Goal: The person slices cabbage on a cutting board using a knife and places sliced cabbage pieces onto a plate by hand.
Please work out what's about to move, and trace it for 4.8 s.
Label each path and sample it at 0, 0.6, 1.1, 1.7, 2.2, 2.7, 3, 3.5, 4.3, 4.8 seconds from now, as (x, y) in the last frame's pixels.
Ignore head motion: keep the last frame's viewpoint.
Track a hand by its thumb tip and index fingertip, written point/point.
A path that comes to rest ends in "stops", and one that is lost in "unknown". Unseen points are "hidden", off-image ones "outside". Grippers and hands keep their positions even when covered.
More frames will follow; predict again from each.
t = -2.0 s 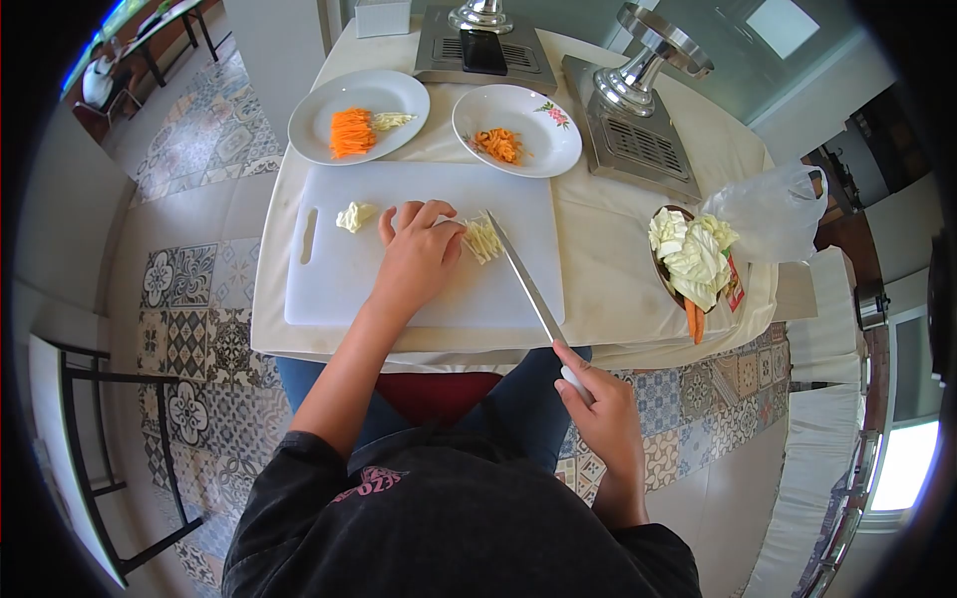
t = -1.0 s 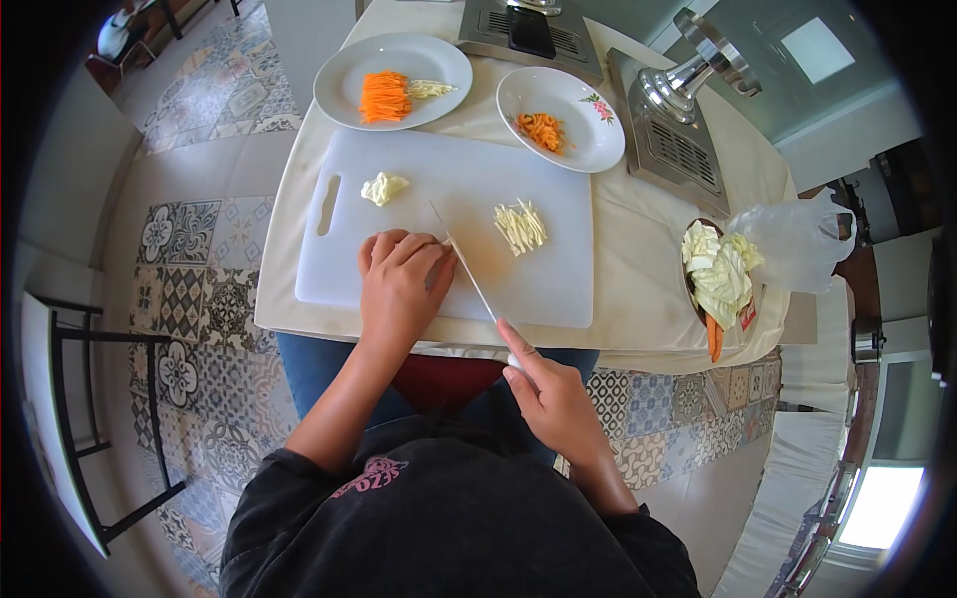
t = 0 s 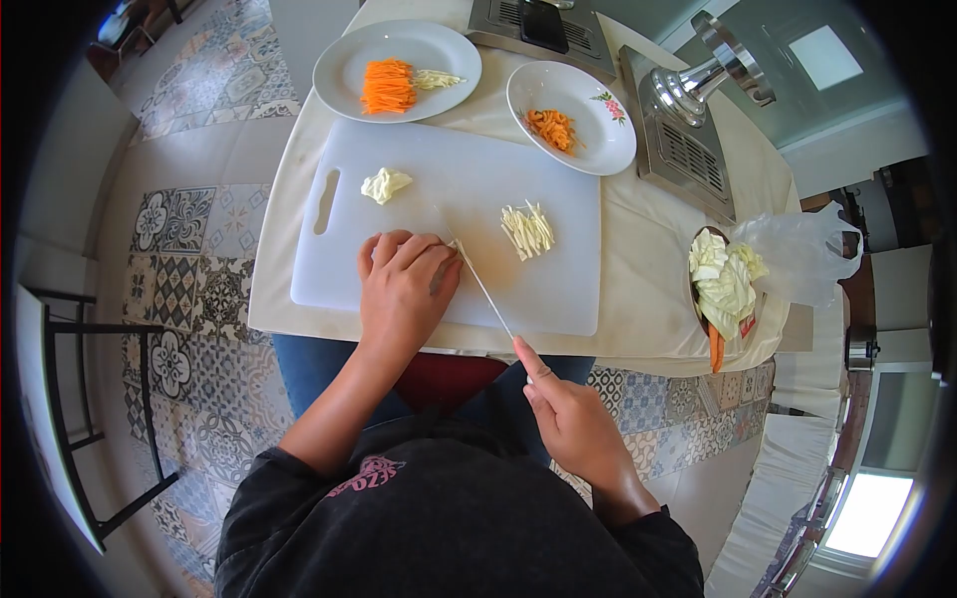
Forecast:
white-handled kitchen knife: (492, 303) (503, 322) (517, 316) (518, 313) (497, 311) (490, 314) (474, 293) (514, 301) (506, 307) (494, 316)
right hand: (529, 394)/(521, 334) (540, 409)/(533, 357) (547, 398)/(539, 355) (550, 396)/(544, 349) (531, 401)/(528, 339) (522, 411)/(522, 345) (507, 385)/(502, 324) (540, 381)/(530, 337) (538, 390)/(528, 343) (520, 397)/(517, 344)

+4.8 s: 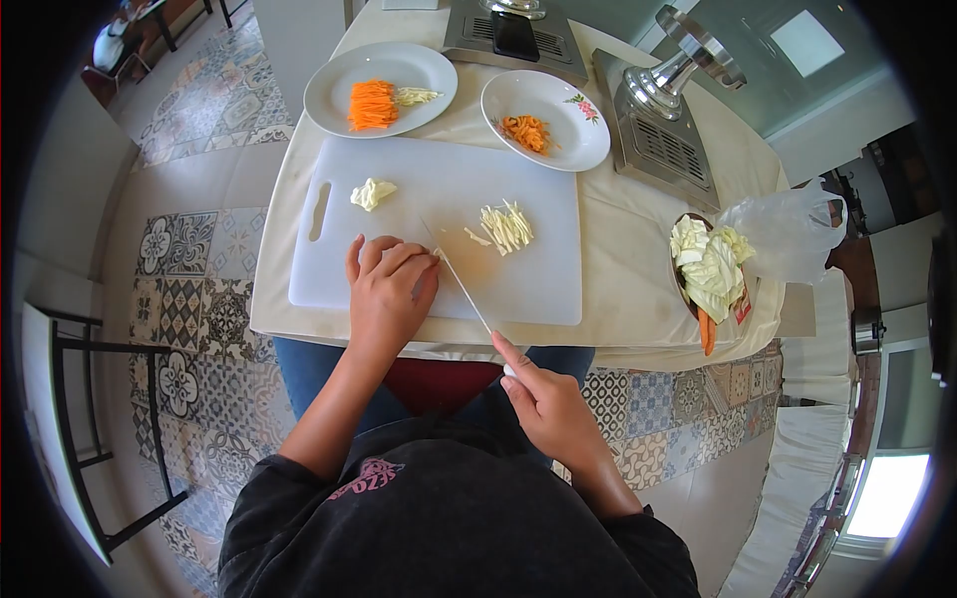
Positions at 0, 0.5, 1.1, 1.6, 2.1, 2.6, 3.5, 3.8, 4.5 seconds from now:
white-handled kitchen knife: (474, 305) (468, 295) (477, 299) (467, 305) (463, 295) (503, 288) (482, 291) (519, 293) (568, 286)
left hand: (426, 271)/(431, 262) (427, 270)/(428, 263) (422, 270)/(426, 263) (424, 269)/(425, 262) (423, 270)/(423, 262) (456, 275)/(459, 251) (393, 235)/(383, 237) (399, 242)/(391, 239) (455, 233)/(473, 203)
right hand: (504, 382)/(498, 330) (498, 371)/(489, 317) (509, 376)/(502, 323) (499, 380)/(493, 328) (499, 372)/(484, 326) (526, 366)/(521, 320) (505, 365)/(500, 314) (536, 369)/(536, 319) (571, 364)/(600, 307)

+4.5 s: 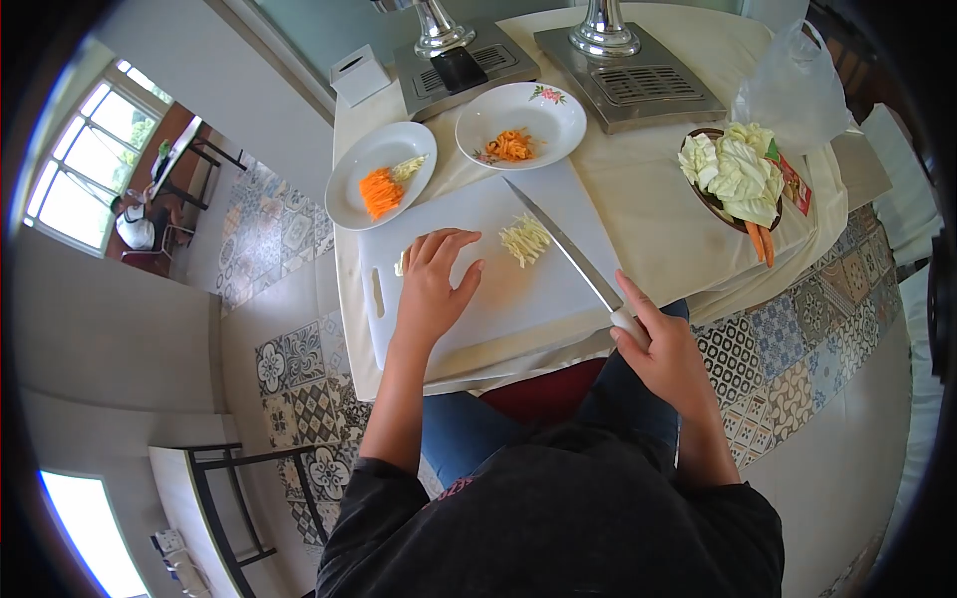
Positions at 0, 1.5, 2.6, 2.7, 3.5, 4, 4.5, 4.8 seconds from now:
white-handled kitchen knife: (583, 266) (575, 247) (606, 264) (617, 291) (596, 328) (583, 314) (476, 230) (469, 221)
bunch of sliced cabbage strips: (525, 239) (533, 242) (529, 240) (529, 242) (509, 220) (506, 221) (406, 157) (404, 160)
left hand: (475, 266)/(474, 236) (513, 263)/(540, 225) (524, 254)/(532, 234) (522, 252)/(531, 233) (507, 228)/(504, 209) (509, 231)/(510, 211) (413, 167)/(412, 154) (413, 168)/(414, 155)
right hand: (618, 335)/(621, 271) (606, 297)/(593, 261) (634, 302)/(621, 274) (652, 329)/(635, 303) (640, 363)/(617, 341) (624, 345)/(599, 323) (501, 239)/(481, 228) (489, 228)/(472, 223)

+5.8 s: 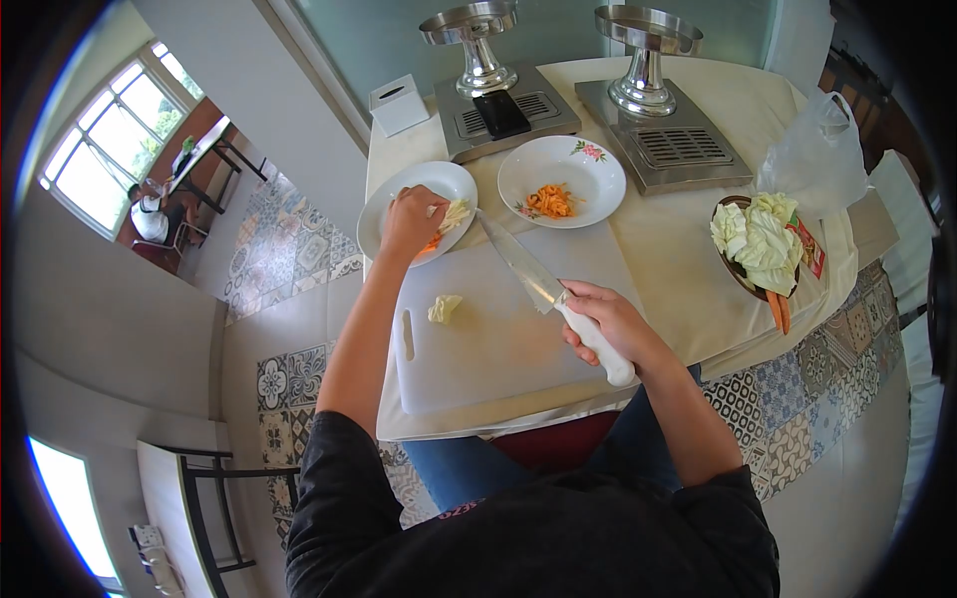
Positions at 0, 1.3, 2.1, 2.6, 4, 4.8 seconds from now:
white-handled kitchen knife: (544, 287) (625, 380) (547, 299) (530, 295) (637, 349) (618, 347)
folded cabbage leaf chunk: (444, 308) (444, 308) (444, 308) (444, 308) (532, 313) (537, 312)
left hand: (440, 210)/(444, 201) (538, 305)/(542, 295) (463, 221)/(461, 214) (442, 216)/(443, 213) (527, 301)/(528, 286) (521, 313)/(524, 304)
right hand: (570, 295)/(546, 291) (663, 405)/(637, 384) (576, 311)/(549, 298) (546, 307)/(531, 290) (650, 384)/(642, 354) (632, 391)/(634, 351)

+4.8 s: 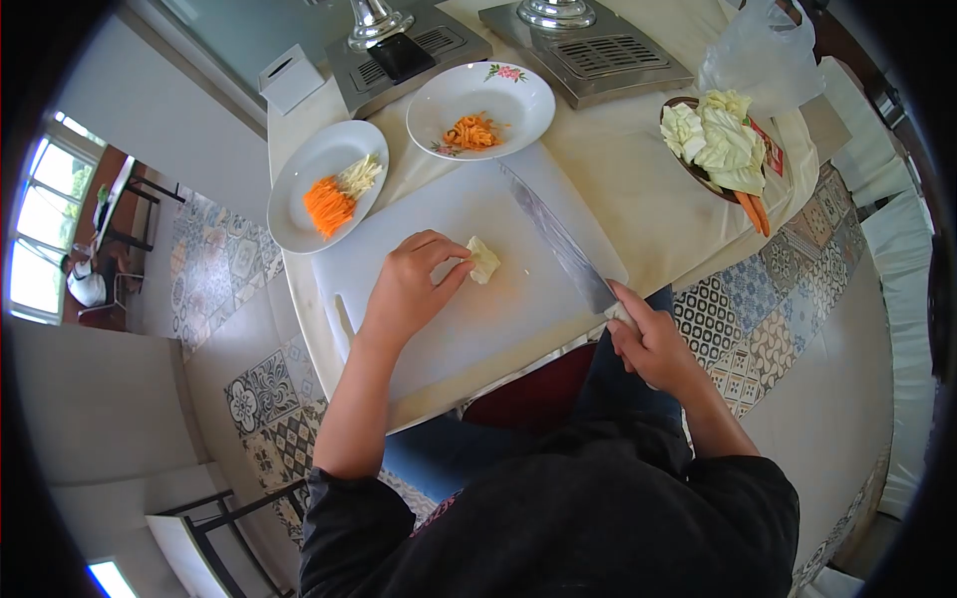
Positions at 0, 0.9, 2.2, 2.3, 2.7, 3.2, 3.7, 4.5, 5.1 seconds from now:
white-handled kitchen knife: (585, 280) (569, 287) (520, 281) (521, 282) (531, 289) (531, 286) (545, 297) (533, 289) (548, 305)
folded cabbage leaf chunk: (481, 260) (503, 279) (494, 268) stops
left hand: (463, 266)/(464, 254) (493, 292)/(497, 267) (490, 292)/(481, 270) stops
right hand: (612, 327)/(604, 281) (596, 340)/(587, 282) (578, 355)/(549, 295) (579, 354)/(550, 294) (589, 361)/(557, 301) (593, 357)/(559, 296) (611, 373)/(577, 308) (601, 364)/(563, 303) (614, 379)/(578, 319)

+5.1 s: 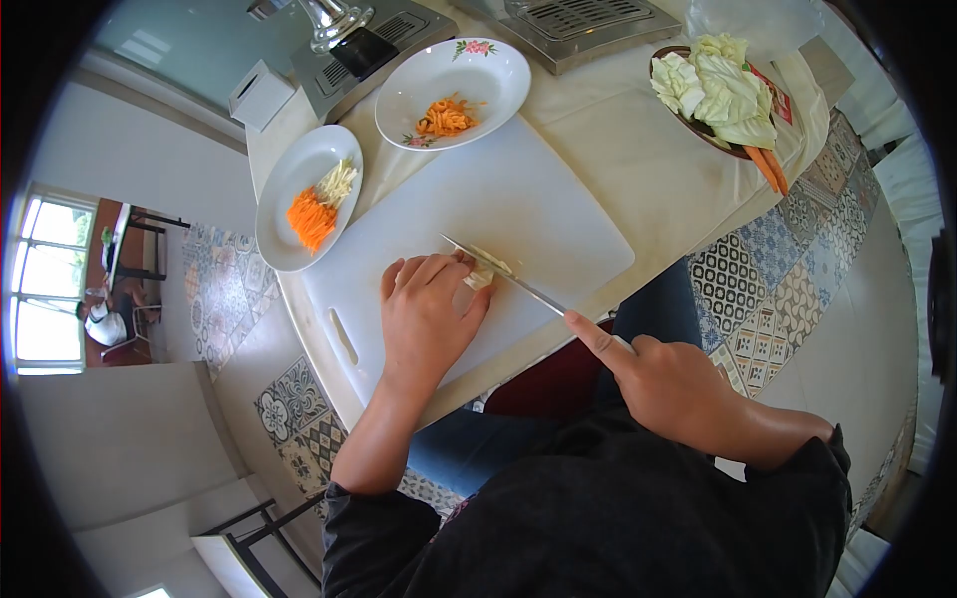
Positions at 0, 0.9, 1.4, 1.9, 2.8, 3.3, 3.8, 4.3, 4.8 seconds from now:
white-handled kitchen knife: (544, 299) (568, 274) (570, 267) (572, 276) (549, 288) (549, 288) (549, 287) (534, 285) (505, 271)
left hand: (482, 290)/(470, 270) (480, 290)/(473, 265) (482, 290)/(473, 250) (486, 285)/(476, 243) (479, 284)/(472, 269) stops
right hand: (625, 373)/(579, 312) (607, 313)/(634, 305) (617, 308)/(640, 287) (613, 316)/(638, 299) (587, 328)/(617, 323) (591, 324)/(618, 320) (590, 320)/(618, 318) (574, 320)/(600, 314) (543, 305)/(573, 301)

